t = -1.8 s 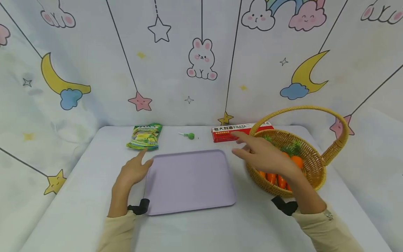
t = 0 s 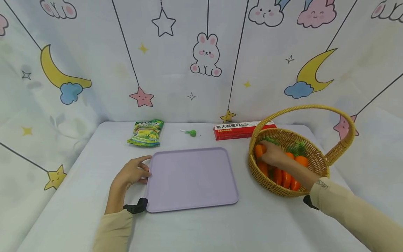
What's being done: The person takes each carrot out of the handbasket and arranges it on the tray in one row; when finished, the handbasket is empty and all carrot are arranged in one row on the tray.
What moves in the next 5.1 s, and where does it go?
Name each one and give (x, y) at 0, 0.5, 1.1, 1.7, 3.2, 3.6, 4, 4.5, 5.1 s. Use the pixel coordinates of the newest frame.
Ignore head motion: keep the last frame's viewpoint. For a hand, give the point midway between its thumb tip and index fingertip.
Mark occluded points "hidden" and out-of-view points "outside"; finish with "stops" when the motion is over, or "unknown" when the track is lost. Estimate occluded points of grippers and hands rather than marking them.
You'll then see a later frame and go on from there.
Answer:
orange carrot with green leaves: (261, 160) (272, 159) (270, 174) (215, 179) (155, 173) stops
right hand: (261, 151) (268, 146) (265, 158) (214, 164) (155, 161) (155, 163) (168, 159) (235, 150) (279, 142)

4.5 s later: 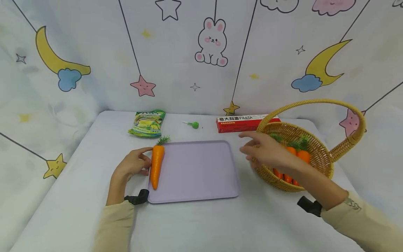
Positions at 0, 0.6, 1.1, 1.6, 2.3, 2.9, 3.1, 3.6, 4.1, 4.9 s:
orange carrot with green leaves: (278, 172) (278, 172) (278, 172) (273, 158) (278, 153) (271, 173) (257, 176) (213, 171) (186, 161) (170, 166)
right hand: (240, 143) (284, 137) (279, 143) (273, 149) (279, 140) (271, 153) (259, 156) (215, 154) (187, 147) (170, 152)

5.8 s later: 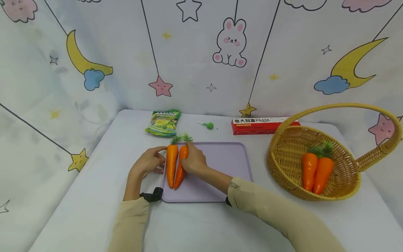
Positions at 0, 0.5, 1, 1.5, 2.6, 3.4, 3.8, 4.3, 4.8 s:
orange carrot with green leaves: (181, 166) (190, 165) stops
orange carrot with green leaves: (309, 170) (309, 170) (309, 170) (309, 170) (302, 162) (307, 161) (299, 177) (258, 185) (219, 164)
right hand: (187, 152) (194, 156) (275, 151) (317, 144) (303, 155) (308, 147) (299, 159) (257, 166) (219, 150)

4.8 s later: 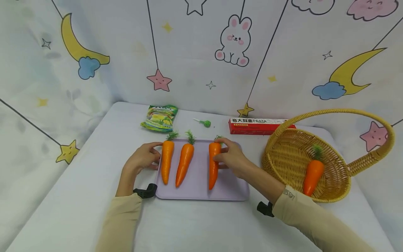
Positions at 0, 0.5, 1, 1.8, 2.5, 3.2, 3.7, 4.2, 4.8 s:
orange carrot with green leaves: (214, 164) (199, 165) (191, 163) stops
orange carrot with green leaves: (313, 176) (313, 176) (313, 176) (313, 176) (313, 176) (320, 173) stops
right hand: (215, 149) (199, 151) (192, 149) (226, 150) (324, 147) (319, 160) (316, 164) (318, 159) (310, 157)

